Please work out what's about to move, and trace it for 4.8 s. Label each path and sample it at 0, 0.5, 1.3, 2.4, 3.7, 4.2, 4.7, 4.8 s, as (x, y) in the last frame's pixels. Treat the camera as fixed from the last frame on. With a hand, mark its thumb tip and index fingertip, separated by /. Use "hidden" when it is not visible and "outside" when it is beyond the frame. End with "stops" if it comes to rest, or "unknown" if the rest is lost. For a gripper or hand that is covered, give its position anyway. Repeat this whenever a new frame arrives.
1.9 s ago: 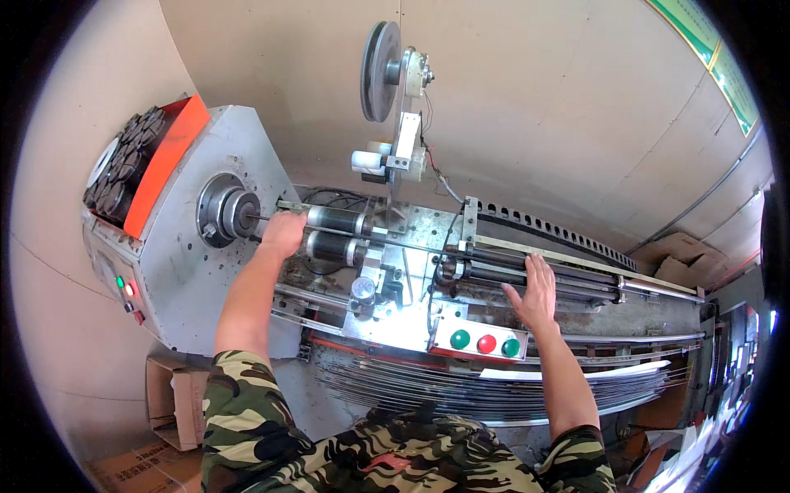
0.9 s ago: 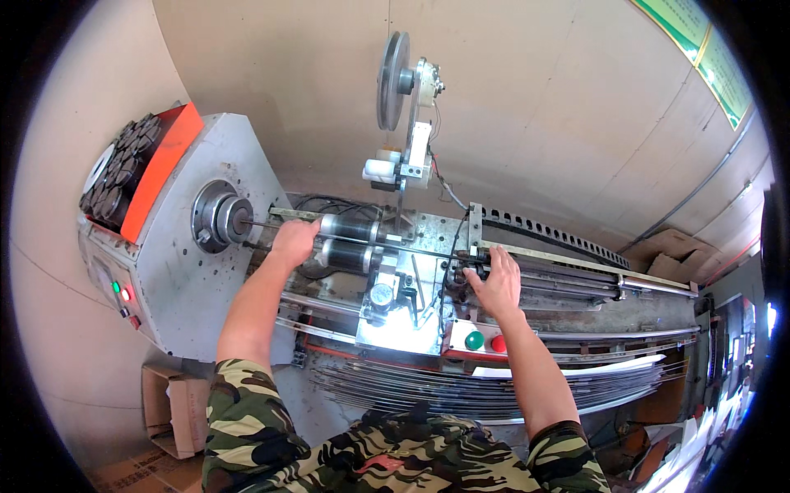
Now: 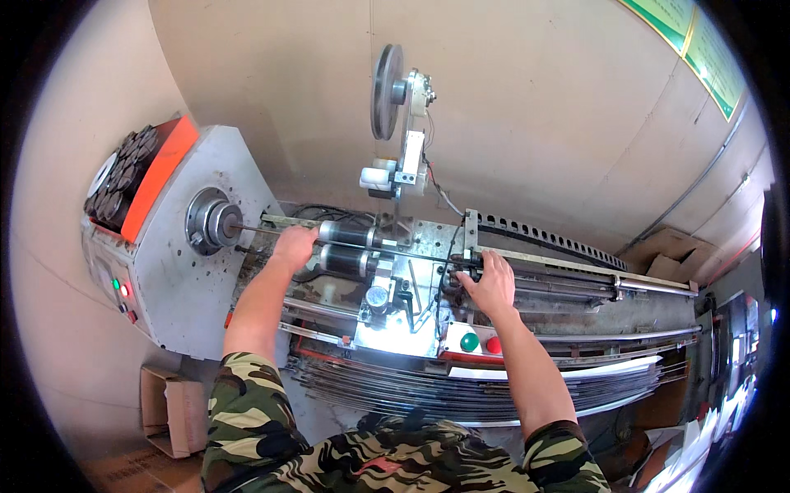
left hand: (307, 242)/(310, 238) (315, 242)/(319, 237) (333, 246)/(336, 241) (353, 246)/(354, 242) (367, 247)/(366, 243) (376, 249)/(377, 244) (362, 250)/(368, 242) (352, 248)/(360, 240)
right hand: (461, 275)/(486, 252) (474, 277)/(498, 253) (481, 276)/(499, 257) (489, 272)/(504, 257) (478, 258)/(491, 244) (437, 253)/(446, 242) stops

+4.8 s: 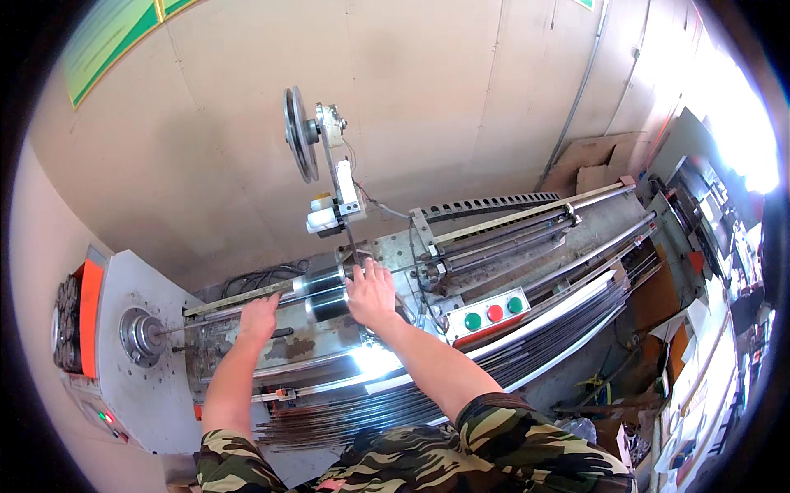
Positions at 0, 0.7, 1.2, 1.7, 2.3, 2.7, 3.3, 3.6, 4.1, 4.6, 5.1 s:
long thin dark rod: (333, 290) (361, 279) (377, 278) (333, 294) (314, 299) (300, 303) (305, 304) (304, 305) (279, 316) (276, 317) (316, 303)
left hand: (270, 309)/(276, 297) (242, 317)/(247, 309) (262, 313)/(265, 305) (289, 312)/(293, 306) (303, 308)/(306, 301) (309, 307)/(312, 301) (314, 304)/(315, 300) (313, 304)/(315, 301) (313, 302)/(316, 295) (315, 303)/(316, 297) (306, 311)/(308, 307)
right hand: (347, 282)/(358, 268) (348, 283)/(359, 271) (348, 281)/(361, 265) (351, 285)/(362, 268) (362, 281)/(370, 265) (370, 279)/(375, 264) (374, 277)/(378, 262) (373, 277)/(376, 263) (370, 279)/(373, 264) (369, 281)/(371, 266) (362, 287)/(367, 272)

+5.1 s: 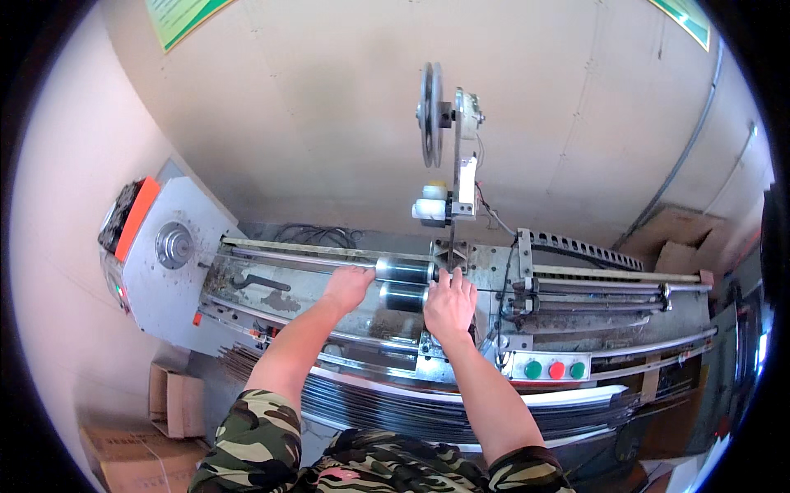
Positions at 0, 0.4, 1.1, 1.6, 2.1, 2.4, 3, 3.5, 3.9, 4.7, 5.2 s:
long thin dark rod: (377, 280) (367, 279) (364, 278) (356, 279) (354, 279) (354, 278) (349, 277) (342, 277) (339, 276) (327, 274) (309, 271)
left hand: (362, 283)/(367, 279) (361, 283)/(365, 278) (365, 283)/(371, 279) (370, 284)/(374, 280) (372, 284)/(376, 281) (373, 285)/(377, 281) (373, 284)/(377, 281) (373, 283)/(380, 278) (374, 284)/(380, 280) (366, 284)/(372, 279) (343, 282)/(350, 277)
right hand: (432, 286)/(444, 272) (433, 286)/(445, 270) (438, 285)/(447, 271) (443, 284)/(452, 271) (445, 283)/(454, 270) (446, 284)/(455, 271) (446, 286)/(455, 271) (445, 284)/(456, 271) (449, 284)/(458, 271) (459, 284)/(465, 273) (450, 283)/(456, 272)

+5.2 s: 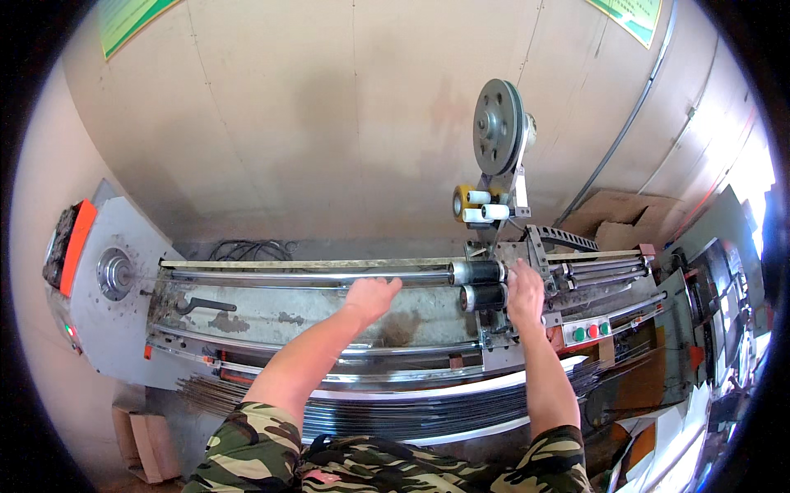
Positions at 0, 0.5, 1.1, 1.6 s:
long thin dark rod: (343, 287) (321, 286) (289, 285) (302, 288)
left hand: (384, 294)/(389, 287) (267, 290)/(275, 287) (182, 282)/(189, 279) (163, 280)/(167, 277)
right hand: (508, 277)/(510, 267) (387, 296)/(398, 284) (309, 294)/(326, 287) (237, 301)/(247, 284)

